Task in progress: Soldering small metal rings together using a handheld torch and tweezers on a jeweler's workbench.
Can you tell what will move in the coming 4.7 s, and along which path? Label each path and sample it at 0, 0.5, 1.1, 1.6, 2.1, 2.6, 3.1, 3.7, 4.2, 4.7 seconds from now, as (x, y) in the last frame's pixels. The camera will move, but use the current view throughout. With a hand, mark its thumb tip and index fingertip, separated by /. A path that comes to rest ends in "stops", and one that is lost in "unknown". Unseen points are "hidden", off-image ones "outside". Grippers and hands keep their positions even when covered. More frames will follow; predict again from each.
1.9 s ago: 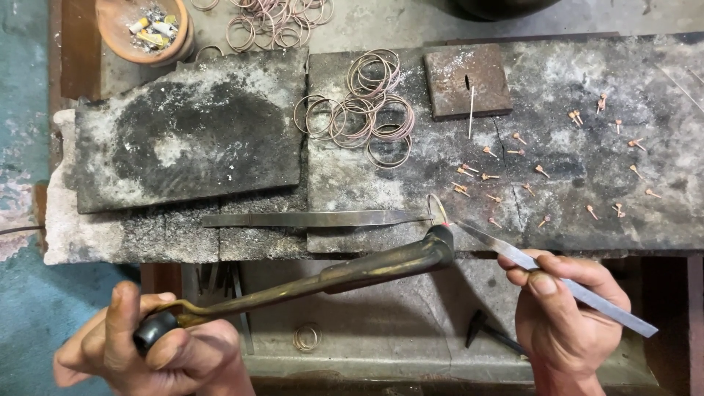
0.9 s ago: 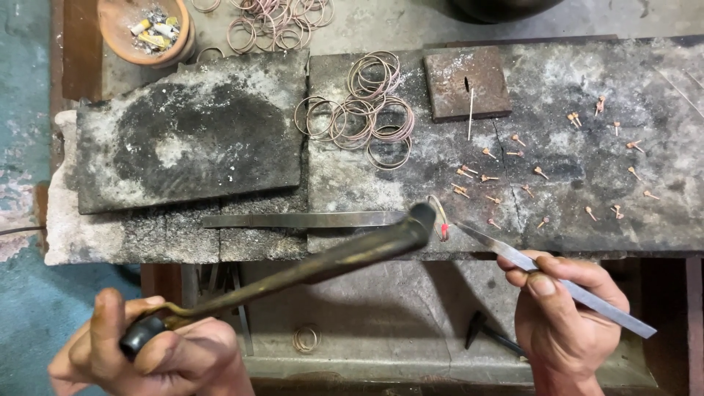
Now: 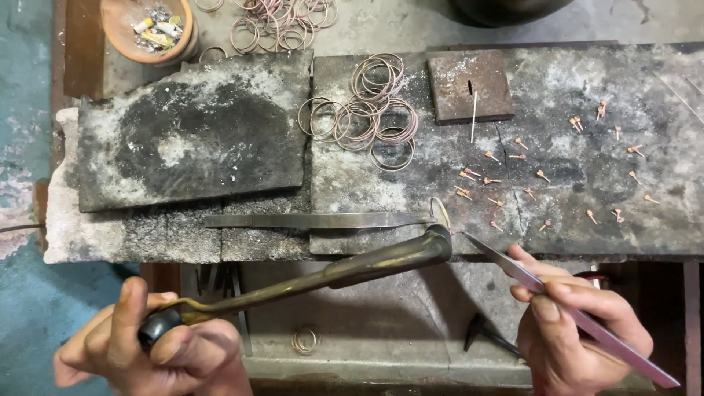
brass gas torch: (308, 284) (309, 286) (311, 288) (312, 288) (312, 292) (311, 291) (311, 293) (311, 290) (305, 283) (290, 272)
left hand: (164, 339)/(135, 281) (165, 345)/(134, 285) (169, 342)/(138, 283) (171, 341)/(139, 284) (173, 346)/(154, 289) (171, 337)/(141, 286) (168, 346)/(135, 286) (170, 347)/(136, 284) (167, 340)/(135, 285) (159, 333)/(120, 279)
right hand: (540, 299)/(555, 297) (547, 298)/(559, 282) stops

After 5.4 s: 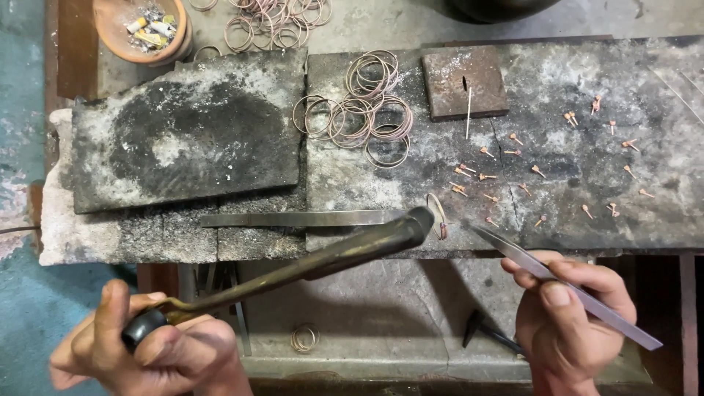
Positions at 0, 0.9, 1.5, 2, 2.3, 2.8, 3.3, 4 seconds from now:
brass gas torch: (286, 273) (308, 286) (309, 285) (309, 284) (309, 285) (307, 285) (296, 274) (305, 270)
long steel tweezers: (567, 287) (555, 279) (555, 278) (556, 278) (555, 279) (556, 278) (563, 280) (544, 312)
left hand: (155, 340)/(120, 284) (166, 348)/(135, 285) (168, 345)/(132, 285) (170, 346)/(135, 283) (167, 348)/(130, 285) (167, 343)/(131, 286) (162, 334)/(132, 286) (207, 314)/(188, 273)
right hand: (550, 293)/(562, 273) (540, 286)/(551, 265) (540, 285)/(552, 266) (541, 285)/(553, 267) (541, 284)/(551, 265) (541, 284)/(551, 265) (556, 282)/(555, 263) (526, 306)/(530, 287)

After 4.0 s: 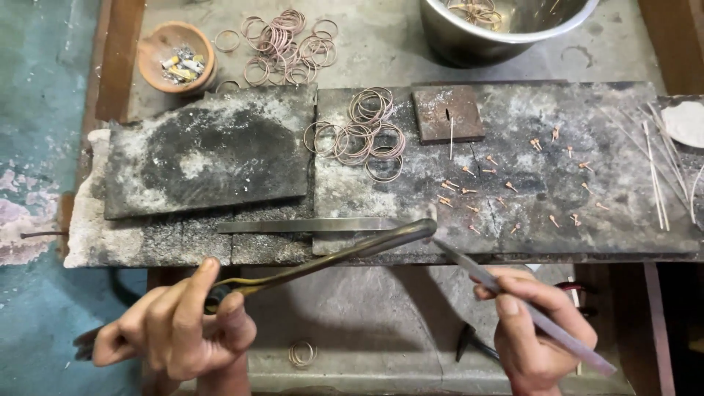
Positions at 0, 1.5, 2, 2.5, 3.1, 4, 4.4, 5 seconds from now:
brass gas torch: (313, 265) (160, 205) (157, 203) (157, 200) (154, 202) (312, 145) (404, 142) (405, 147)
long steel tweezers: (521, 305) (449, 160) (476, 105) (453, 105) (451, 103) (536, 266) (516, 263) (505, 262)
copper wire ring: hidden hidden hidden hidden hidden (429, 218) (423, 219) (409, 220)
left hand: (230, 297)/(212, 265) (86, 312)/(62, 292) (82, 310)/(59, 291) (85, 307)/(62, 288) (77, 311)/(58, 288) (287, 248)/(247, 219) (330, 239)/(320, 209) (330, 237)/(320, 211)
right hand: (506, 300)/(509, 284) (404, 156)/(411, 141) (427, 104)/(436, 89) (406, 100)/(414, 94) (400, 99)/(411, 93) (531, 257)/(523, 259) (512, 254)/(505, 259) (502, 252)/(493, 256)

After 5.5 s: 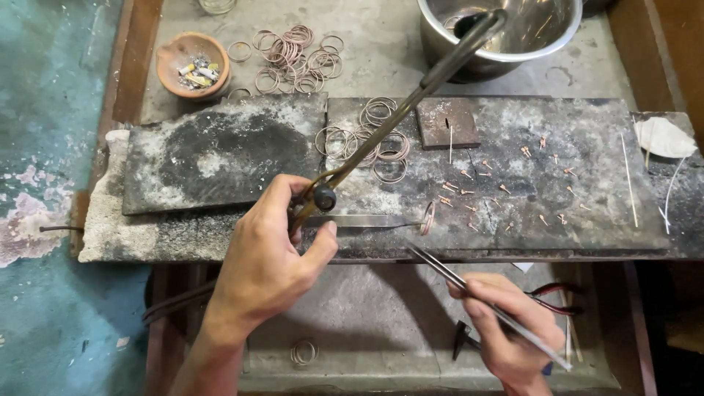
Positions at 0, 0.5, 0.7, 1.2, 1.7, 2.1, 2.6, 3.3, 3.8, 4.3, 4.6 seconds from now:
brass gas torch: (396, 118) (401, 128) (416, 135) (424, 146) (423, 148) (396, 138) (264, 203) (319, 252) (321, 252) stops
long steel tweezers: (488, 305) (522, 314) (520, 275) (515, 262) (518, 255) (569, 194) (568, 174) (538, 262) (531, 266) stops
left hand: (333, 226)/(318, 204) (336, 228)/(321, 204) (354, 236)/(342, 208) (349, 233)/(343, 201) (351, 231)/(345, 205) (330, 231)/(288, 215) (207, 274)/(185, 254) (217, 282)/(197, 240) (205, 281)/(186, 235) (213, 279)/(188, 232) (212, 279)/(185, 232)
right hand: (470, 303)/(471, 286) (522, 304)/(515, 297) (519, 269)/(510, 262) (500, 250)/(497, 248) (502, 243)/(498, 244) (538, 177)/(541, 166) (534, 161)/(538, 150) (530, 266)/(539, 251) (521, 273)/(532, 258) (525, 277)/(534, 262) (525, 278)/(534, 261)

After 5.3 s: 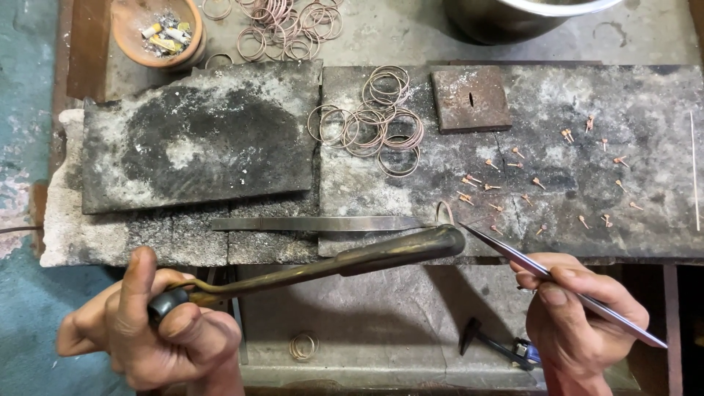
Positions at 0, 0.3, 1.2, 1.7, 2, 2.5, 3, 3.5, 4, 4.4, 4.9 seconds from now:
brass gas torch: (313, 271) (313, 269) (265, 242) (277, 241) (275, 240) (276, 241) (280, 253) (286, 259) (309, 274) (313, 279) (312, 280)
long steel tweezers: (562, 285) (561, 286) (613, 187) (589, 277) (587, 279) (565, 304) (557, 292) (564, 294) (571, 298) (560, 301) (556, 298)
small copper pin: (465, 200) (465, 200) (465, 200) (465, 200) (465, 200) (464, 209) (465, 214) (478, 213) (463, 233) (458, 233) (455, 232)
left hand: (166, 317)/(140, 250) (164, 316)/(140, 250) (130, 303)/(110, 244) (161, 290)/(134, 234) (153, 292)/(132, 234) (155, 298)/(133, 238) (153, 301)/(136, 241) (153, 307)/(138, 244) (159, 310)/(150, 252) (161, 315)/(145, 256) (160, 318)/(141, 258)
right hand: (550, 296)/(563, 275) (546, 297)/(560, 276) (564, 164)/(572, 160) (560, 266)/(574, 250) (557, 265)/(567, 253) (534, 283)/(539, 274) (552, 295)/(561, 283) (562, 301)/(557, 268) (552, 304)/(560, 276) (537, 301)/(549, 285) (537, 300)/(548, 285)

